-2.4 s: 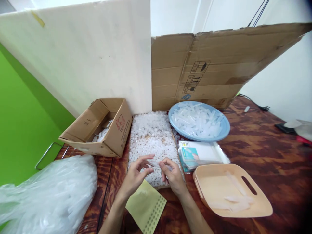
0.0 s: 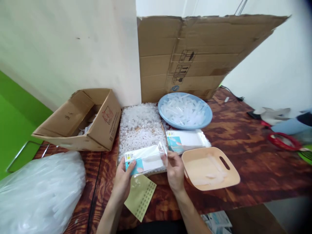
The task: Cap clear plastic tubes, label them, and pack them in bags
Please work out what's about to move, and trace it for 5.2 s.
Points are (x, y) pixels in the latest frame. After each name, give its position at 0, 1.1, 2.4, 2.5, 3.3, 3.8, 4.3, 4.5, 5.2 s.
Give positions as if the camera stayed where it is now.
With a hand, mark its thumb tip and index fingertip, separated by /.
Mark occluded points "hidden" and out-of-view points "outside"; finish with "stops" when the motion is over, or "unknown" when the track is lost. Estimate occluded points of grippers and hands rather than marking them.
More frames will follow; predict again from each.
clear bag with teal and white card: (144, 161) (137, 164) (132, 158) (134, 156) (132, 160) (125, 157) (146, 179) (148, 186) (149, 185)
white adhesive backing strip: (163, 148) (154, 151) (153, 154) (154, 152) (154, 157) (148, 154) (142, 150) (143, 157) (142, 159)
left hand: (136, 159)/(133, 154) (130, 164)/(132, 159) (123, 157)/(125, 154) (125, 157)/(126, 154) (123, 159)/(123, 153) (117, 160)/(116, 155) (141, 192)/(141, 172) (143, 166)/(142, 157) (139, 160)/(142, 161)
right hand: (164, 155)/(164, 155) (185, 152)/(185, 155) (151, 151)/(152, 146) (149, 152)/(151, 149) (150, 166)/(137, 157) (158, 163)/(154, 167) (148, 156)/(146, 156) (144, 161)/(139, 160) (145, 162)/(138, 159)

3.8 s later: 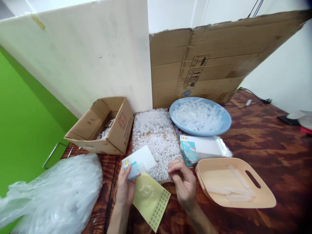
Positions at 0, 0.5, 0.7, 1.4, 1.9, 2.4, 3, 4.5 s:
clear bag with teal and white card: (139, 162) (159, 186) (162, 193) (163, 192) (171, 190) (172, 184) (149, 161) (157, 185)
white adhesive backing strip: (161, 160) (155, 156) (156, 162) (155, 165) (119, 141) (102, 124) hidden hidden
left hand: (131, 165)/(130, 159) (155, 198)/(155, 178) (157, 172)/(156, 163) (152, 165)/(155, 167) (110, 135)/(109, 134) (88, 123)/(92, 121) (153, 166)/(150, 152) (153, 208)/(151, 209)
right hand: (172, 169)/(168, 174) (161, 162)/(159, 162) (157, 167)/(152, 166) (158, 169)/(151, 164) (170, 160)/(166, 158) (174, 158)/(171, 153) (154, 163)/(148, 165) (171, 205)/(172, 204)

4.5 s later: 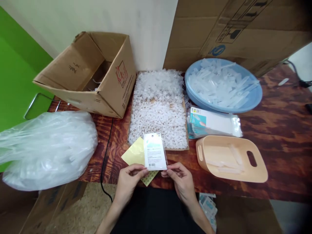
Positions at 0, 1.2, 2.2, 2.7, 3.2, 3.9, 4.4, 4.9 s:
clear bag with teal and white card: (155, 151) (154, 152) (155, 153) (183, 170) hidden hidden hidden hidden
clear plastic tube: hidden hidden hidden hidden hidden (201, 113) (160, 132) (163, 129)
left hand: (149, 169)/(146, 169) (148, 163)/(148, 172) (154, 168)/(151, 172) (173, 177)/(171, 186) (157, 132)/(160, 133) (159, 128)/(161, 127) (153, 125)/(153, 127) (161, 124)/(161, 126)
right hand: (167, 169)/(168, 168) (164, 160)/(166, 167) (168, 159)/(165, 159) (193, 167)/(187, 152) unknown

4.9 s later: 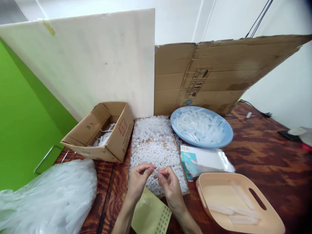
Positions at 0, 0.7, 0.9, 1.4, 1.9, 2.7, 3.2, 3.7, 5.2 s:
clear plastic tube: (158, 172) (172, 167) (174, 169) (169, 172) (172, 173) (179, 177) (209, 168) (205, 167) (163, 178)
clear bag with teal and white card: (205, 159) (205, 159) (205, 159) (205, 159) (205, 159) (205, 159) (203, 157) (163, 161) (162, 186)
small clear plastic cap: hidden hidden (146, 141) (151, 160) (166, 174) (175, 176) hidden hidden hidden
left hand: (155, 167)/(156, 168) (147, 141)/(149, 140) (148, 143)/(149, 140) (153, 163)/(151, 160) (161, 172)/(162, 168) (174, 176)/(177, 176) (187, 151)/(182, 149) (158, 159)/(156, 158) (154, 189)/(154, 183)
right hand: (159, 173)/(160, 176) (169, 165)/(170, 168) (170, 166)/(171, 167) (163, 169)/(163, 169) (169, 169)/(169, 172) (180, 171)/(182, 181) (205, 166)/(204, 165) (203, 167)/(207, 160) (180, 174)/(182, 172)

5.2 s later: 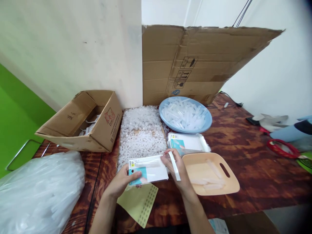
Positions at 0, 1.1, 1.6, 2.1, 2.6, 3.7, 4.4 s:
clear bag with teal and white card: (149, 170) (142, 167) (142, 168) (152, 181) (151, 189) stops
white adhesive backing strip: (175, 166) (165, 160) (165, 161) (152, 149) (147, 159) (144, 160) (133, 158)
clear plastic tube: (214, 169) (149, 161) hidden hidden hidden hidden hidden
left hand: (142, 172)/(142, 167) (133, 163)/(133, 161) (132, 165)/(132, 163) (150, 197)/(152, 171) (144, 162)/(148, 159) (142, 162)/(146, 162) (134, 154)/(133, 158)
right hand: (165, 156)/(167, 155) (158, 166)/(152, 163) (171, 158)/(156, 158) (156, 155)/(154, 155) (147, 162)/(142, 164) (148, 164)/(143, 168) (150, 160)/(144, 159)

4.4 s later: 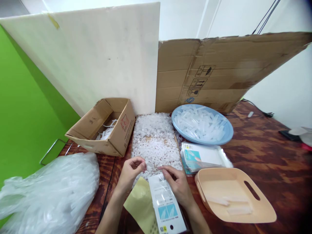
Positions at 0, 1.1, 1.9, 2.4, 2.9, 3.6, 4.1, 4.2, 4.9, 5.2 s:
clear bag with teal and white card: (166, 203) (177, 201) (170, 192) (150, 165) (156, 179) (152, 183) stops
left hand: (147, 161)/(146, 165) (92, 129)/(99, 127) (106, 135)/(109, 134) (145, 166)/(149, 161) (148, 174)/(148, 172) (144, 204)/(147, 202) (142, 203)/(144, 206) (142, 203)/(144, 206) (145, 204)/(142, 209) (145, 199)/(145, 204)
right hand: (163, 169)/(157, 168) (176, 168)/(171, 166) (175, 165)/(172, 161) (163, 166)/(161, 160) (164, 173)/(165, 174) (164, 200)/(162, 199) (163, 201)/(162, 204) (163, 201)/(163, 204) (161, 194)/(162, 195) (165, 193)/(162, 194)

